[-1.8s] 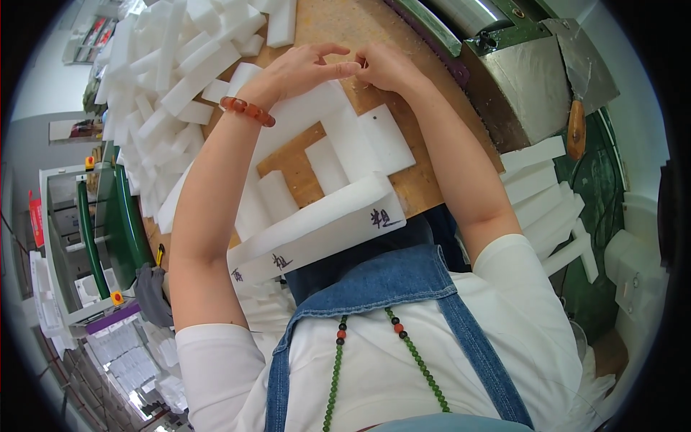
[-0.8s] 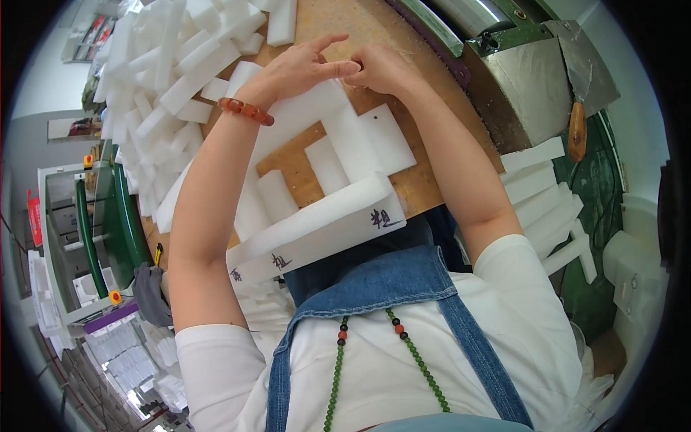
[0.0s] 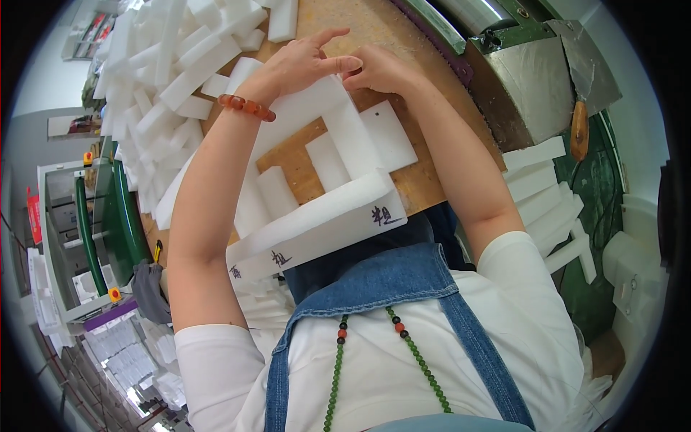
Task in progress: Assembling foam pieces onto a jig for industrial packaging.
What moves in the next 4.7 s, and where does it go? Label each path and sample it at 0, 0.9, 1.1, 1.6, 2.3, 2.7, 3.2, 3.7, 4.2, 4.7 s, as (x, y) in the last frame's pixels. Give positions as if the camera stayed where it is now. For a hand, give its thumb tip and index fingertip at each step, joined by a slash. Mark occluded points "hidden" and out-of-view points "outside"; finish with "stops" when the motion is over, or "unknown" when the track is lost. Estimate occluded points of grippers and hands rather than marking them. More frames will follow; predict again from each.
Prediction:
white ladder-shaped foam frame: (248, 193) (249, 193) (246, 198) (244, 191) (251, 190) (253, 186) (257, 185) stops
left hand: (355, 62)/(346, 36) (360, 63)/(348, 28) (350, 53)/(337, 25) (228, 143)/(225, 133) (237, 140)/(235, 136) (185, 178)/(187, 175) (180, 181)/(184, 179) stops
right hand: (353, 88)/(356, 86) (352, 73)/(354, 75) (343, 52)/(340, 57) (322, 56)/(316, 56) (331, 56)/(331, 50) (337, 51)/(337, 50) (346, 49)/(344, 51) (351, 47)/(349, 47) stops

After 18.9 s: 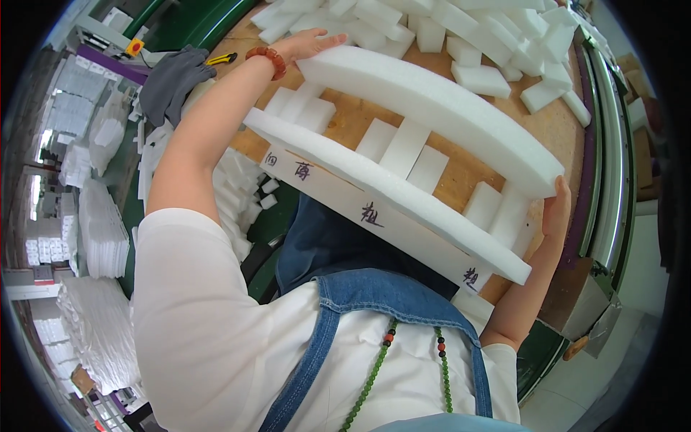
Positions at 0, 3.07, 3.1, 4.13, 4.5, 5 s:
left hand: (344, 39)/(325, 35) (344, 40)/(326, 35) (344, 39)/(327, 34) (440, 94)/(457, 84) (449, 113)/(450, 92) (437, 104)/(459, 87)
right hand: (559, 178)/(550, 167) (558, 176)/(549, 167) (558, 176)/(550, 167) (548, 169)/(540, 160) (550, 172)/(542, 157) (543, 166)/(533, 157)

